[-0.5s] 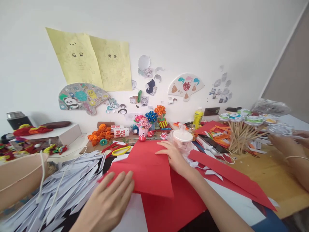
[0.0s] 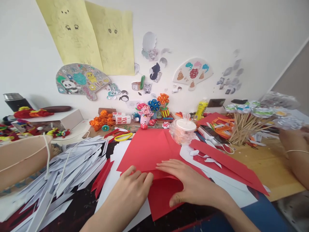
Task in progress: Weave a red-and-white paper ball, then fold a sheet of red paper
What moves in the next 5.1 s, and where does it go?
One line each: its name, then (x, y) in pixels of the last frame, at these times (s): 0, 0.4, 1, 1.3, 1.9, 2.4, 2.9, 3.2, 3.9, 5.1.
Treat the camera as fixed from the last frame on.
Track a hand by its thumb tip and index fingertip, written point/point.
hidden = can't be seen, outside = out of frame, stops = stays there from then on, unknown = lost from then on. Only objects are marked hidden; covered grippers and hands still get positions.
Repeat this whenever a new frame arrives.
left hand: (142, 181)/(146, 188) (149, 173)/(160, 167) (145, 168)/(157, 160) (148, 169)/(156, 165) (145, 169)/(156, 166) (145, 169)/(154, 167) (141, 170)/(155, 167) (140, 171)/(155, 167) (127, 172)/(142, 169) (156, 168)/(150, 172)
right hand: (166, 200)/(156, 169) (161, 160)/(167, 164) (159, 155)/(162, 151) (159, 155)/(162, 151) (159, 162)/(156, 163) (158, 168)/(157, 168) (167, 165)/(162, 165) (180, 159)/(180, 166) (172, 170)/(163, 167) (165, 169)/(159, 165)

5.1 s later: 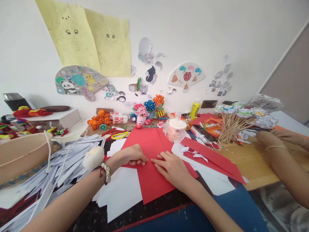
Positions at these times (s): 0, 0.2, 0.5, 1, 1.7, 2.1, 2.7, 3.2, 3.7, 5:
left hand: (149, 163)/(143, 166) (147, 164)/(140, 167) (143, 165)/(136, 168) (124, 171)/(116, 172) (138, 157)/(135, 161) stops
right hand: (157, 164)/(151, 161) (157, 163)/(152, 161) (156, 161)/(151, 160) (157, 162)/(151, 160) (149, 157)/(149, 160) (141, 164)/(148, 167) (151, 163)/(158, 165) (140, 166)/(148, 167) (143, 166)/(149, 167) (159, 167)/(166, 168)

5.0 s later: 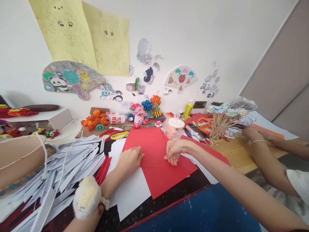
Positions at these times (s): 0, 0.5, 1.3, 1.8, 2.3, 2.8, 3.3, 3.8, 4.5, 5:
creased red paper sheet: (149, 153) (149, 153) (149, 154) (149, 153) (150, 152) (150, 145) (142, 136) (152, 155) (148, 167) (152, 167)
left hand: (141, 154)/(139, 158) (141, 154)/(139, 158) (141, 153)/(139, 158) (141, 153)/(139, 158) (141, 149)/(141, 149) (143, 145)/(141, 146) (126, 127)/(123, 129) (128, 137)/(127, 142) (143, 139)/(143, 133) (146, 143)/(145, 145)
right hand: (163, 163)/(169, 163) (166, 163)/(172, 163) (168, 162)/(174, 162) (170, 162)/(176, 162) (160, 134)/(161, 141) (160, 129)/(156, 129) (162, 128)/(156, 129) (161, 123)/(163, 126) (147, 141)/(147, 143) (147, 144)/(146, 146)

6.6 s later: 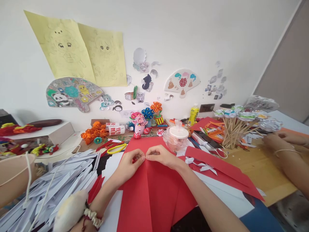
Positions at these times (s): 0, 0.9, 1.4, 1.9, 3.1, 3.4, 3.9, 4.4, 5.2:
creased red paper sheet: (151, 190) (141, 186) (146, 185) (152, 186) (157, 185) (156, 185) (157, 185) (157, 185) (153, 185)
left hand: (147, 156)/(144, 163) (130, 157)/(128, 158) (132, 159)/(127, 161) (135, 164)/(129, 166) (138, 165)/(133, 168) (138, 163)/(131, 170) (137, 165)/(130, 171) (140, 166)/(126, 172) (134, 161)/(129, 167)
right hand: (145, 158)/(146, 160) (148, 155)/(149, 156) (151, 153)/(152, 154) (158, 155)/(157, 156) (155, 152)/(155, 154) (154, 158)/(154, 162) (154, 158)/(155, 162) (154, 156)/(156, 162) (159, 153)/(158, 155)

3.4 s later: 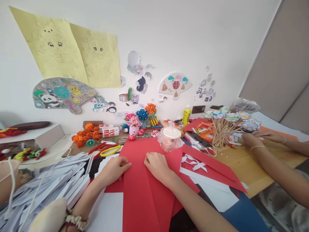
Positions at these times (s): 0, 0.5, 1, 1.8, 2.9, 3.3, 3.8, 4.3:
creased red paper sheet: (150, 186) (152, 185) (151, 186) (148, 185) (146, 189) (146, 179) (147, 183) (147, 183)
left hand: (132, 164)/(125, 172) (132, 166)/(124, 173) (134, 167)/(120, 174) (128, 163)/(123, 168) (130, 171)/(120, 174) (127, 162)/(120, 168) (129, 166)/(121, 172) (131, 168)/(119, 175)
right hand: (148, 159)/(149, 162) (148, 159)/(149, 163) (148, 157)/(151, 163) (154, 154)/(152, 155) (152, 150)/(154, 156) (150, 142)/(152, 149) (145, 152)/(148, 158) (147, 159)/(150, 165)

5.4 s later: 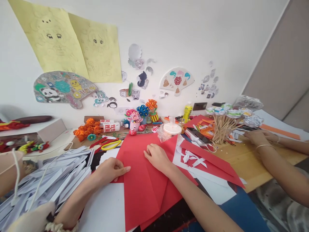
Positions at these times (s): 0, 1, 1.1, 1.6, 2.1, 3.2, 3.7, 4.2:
left hand: (133, 169)/(118, 176) (131, 167)/(118, 177) (131, 168)/(120, 177) (132, 170)/(120, 178) (130, 171)/(118, 177) (130, 174)/(116, 178) (131, 177)/(115, 180) (129, 179)/(115, 183)
right hand: (147, 151)/(149, 155) (147, 151)/(149, 156) (147, 150)/(150, 155) (147, 153)/(148, 154) (148, 156)/(151, 162) (155, 182)/(147, 178) (152, 186)/(148, 177) (152, 187)/(149, 176)

